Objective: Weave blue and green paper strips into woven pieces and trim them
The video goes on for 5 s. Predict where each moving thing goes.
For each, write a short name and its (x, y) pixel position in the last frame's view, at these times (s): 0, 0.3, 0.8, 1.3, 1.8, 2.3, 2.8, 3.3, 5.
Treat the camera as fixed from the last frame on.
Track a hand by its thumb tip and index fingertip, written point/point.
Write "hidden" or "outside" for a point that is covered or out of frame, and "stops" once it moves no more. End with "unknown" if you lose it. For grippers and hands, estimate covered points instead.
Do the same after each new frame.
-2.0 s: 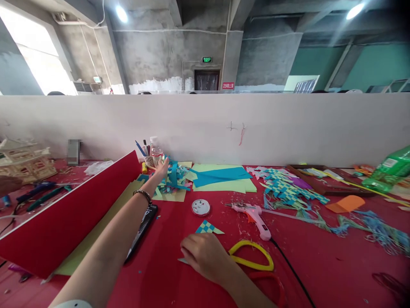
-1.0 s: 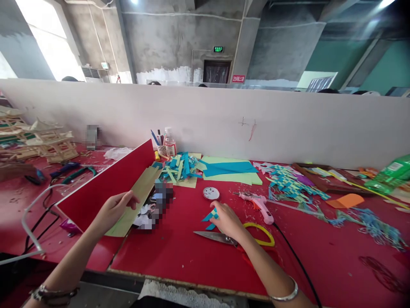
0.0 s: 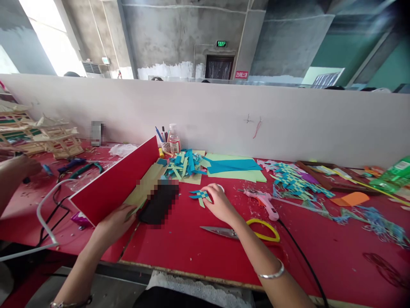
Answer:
scissors with yellow and red handles: (236, 234) (236, 234) (239, 233) (240, 232) (234, 212) (225, 206) (221, 206) stops
large light green paper sheet: (142, 190) (146, 187) (139, 184) (146, 186) (202, 216) (203, 218) (130, 173) (152, 175) (141, 186)
left hand: (135, 213)/(137, 210) (132, 207)/(131, 209) (124, 193)/(120, 192) (123, 197)/(121, 186) (168, 215)/(173, 204) (172, 218)/(176, 212) (102, 176)/(99, 164) (135, 192)/(144, 182) (125, 193)/(135, 192)
right hand: (205, 197)/(202, 191) (236, 227)/(232, 213) (250, 240)/(247, 225) (251, 249)/(244, 230) (229, 225)/(228, 216) (232, 224)/(236, 196) (245, 239)/(240, 229) (243, 241)/(238, 233) (113, 239)/(117, 217)

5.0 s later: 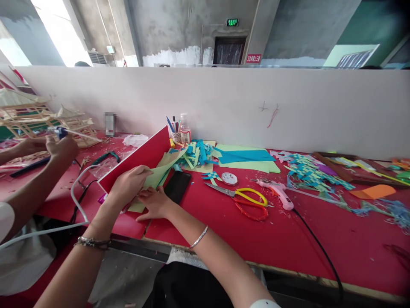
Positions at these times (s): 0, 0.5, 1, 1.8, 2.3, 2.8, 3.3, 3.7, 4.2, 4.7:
large light green paper sheet: (158, 173) (161, 167) (162, 167) (161, 168) (160, 168) (160, 165) (161, 174) (174, 184) (151, 165) (163, 177)
wide light green paper strip: hidden hidden hidden hidden (155, 184) (164, 168) (252, 148) (291, 176) (283, 192) (296, 200)
narrow light green paper strip: hidden hidden hidden hidden hidden hidden hidden hidden (326, 182) (338, 194)
left hand: (144, 179)/(152, 178) (141, 179)/(152, 177) (143, 178)/(153, 171) (142, 179)/(150, 168) (142, 178)/(151, 168) (146, 179)/(153, 170) (146, 197)/(157, 191) (146, 215)/(164, 198) (139, 199)/(137, 177) (150, 201)/(155, 187)
right hand: (135, 219)/(137, 201) (153, 190)/(151, 188) (144, 211)/(147, 200) (140, 206)/(144, 201) (139, 203)/(142, 198) (165, 174)/(162, 172) (298, 150)/(291, 151) (332, 183)/(336, 179) (322, 196)/(321, 193) (327, 209)/(330, 206)

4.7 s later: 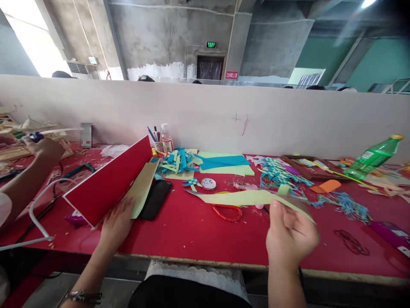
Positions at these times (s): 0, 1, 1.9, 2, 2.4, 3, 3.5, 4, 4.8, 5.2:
large light green paper sheet: (142, 187) (136, 193) stops
wide light green paper strip: (250, 198) (194, 251) (205, 242) (207, 237) (204, 233) (205, 238) (206, 234) (207, 235) (210, 234) (212, 233)
narrow light green paper strip: (284, 190) (219, 181) (183, 170) (182, 175) stops
left hand: (126, 214)/(132, 199) (181, 238)/(191, 236) (194, 239)/(200, 237) (198, 238)/(203, 235) (187, 239)/(200, 232) (199, 242)/(203, 239) (192, 236)/(190, 238) (190, 231)/(184, 235) (183, 226)/(176, 230) (204, 251)/(208, 237)
right hand: (272, 202)/(272, 199) (234, 173)/(237, 148) (178, 200)/(175, 186) (188, 202)/(186, 185) (226, 241)/(217, 242) (213, 245)/(207, 242) (215, 238)/(216, 245) (214, 230)/(219, 236) stops

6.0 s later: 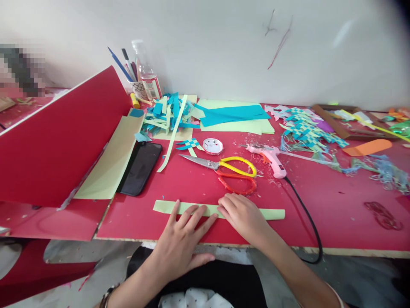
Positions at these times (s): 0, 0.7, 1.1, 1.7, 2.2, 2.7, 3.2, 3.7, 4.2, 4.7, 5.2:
wide light green paper strip: (216, 210) (215, 211) (216, 212) (215, 213) (214, 212) (215, 211) (216, 212) (214, 214) (213, 214) (208, 218) (207, 232)
left hand: (216, 259)/(218, 216) (216, 267)/(220, 217) (208, 266)/(212, 216) (162, 252)/(170, 213) (211, 255)/(216, 220) unknown
right hand: (220, 205)/(223, 211) (219, 205)/(222, 210) (220, 205)/(222, 210) (220, 206)/(222, 210) (218, 208)/(221, 211) (252, 211)/(257, 217) (277, 210)/(274, 207) (213, 262)/(214, 220) (252, 247)/(254, 216) (242, 231)/(238, 210) (213, 238)/(205, 231)

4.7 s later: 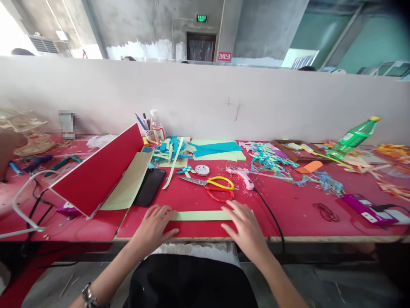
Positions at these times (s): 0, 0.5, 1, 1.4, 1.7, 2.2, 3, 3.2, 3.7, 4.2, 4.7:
wide light green paper strip: (201, 216) (200, 224) (198, 217) (199, 212) (191, 210) (195, 209) (203, 213) (204, 210) (201, 214) (196, 209) (198, 207)
left hand: (176, 227)/(178, 213) (181, 215)/(182, 219) (184, 212)/(184, 218) (163, 208)/(162, 215) (171, 207)/(169, 214) (181, 202)/(181, 207) (199, 209)/(187, 223) (186, 208)/(171, 223) (186, 212)/(172, 226) (189, 203)/(186, 209) (172, 197)/(172, 197)
right hand: (225, 223)/(221, 209) (204, 226)/(199, 223) (205, 211)/(204, 216) (241, 206)/(240, 212) (227, 200)/(222, 194) (198, 204)/(201, 212) (213, 207)/(212, 212) (229, 207)/(228, 214) (220, 205)/(217, 201) (200, 205)/(204, 212) (212, 205)/(213, 213)

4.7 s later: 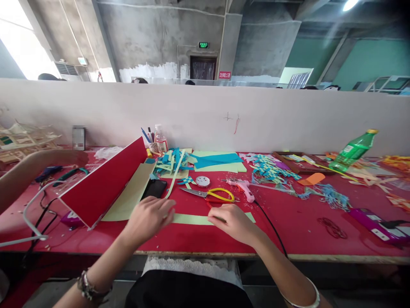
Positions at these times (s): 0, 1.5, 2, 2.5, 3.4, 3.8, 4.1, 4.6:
wide light green paper strip: (196, 220) (185, 225) (180, 221) (188, 226) (174, 222) (183, 237) (185, 228) (215, 208)
left hand: (170, 209)/(171, 209) (185, 220)/(182, 225) (154, 210)/(150, 218) (183, 228)/(181, 223) (168, 223)/(163, 229) (189, 226)/(188, 233) (179, 219)/(178, 228) (153, 212)/(155, 213)
right hand: (209, 218)/(211, 226) (194, 223)/(197, 229) (212, 218)/(216, 228) (203, 223)/(203, 228) (243, 206)/(239, 210) (198, 227)/(203, 234) (203, 224)/(205, 234) (230, 214)/(230, 223)

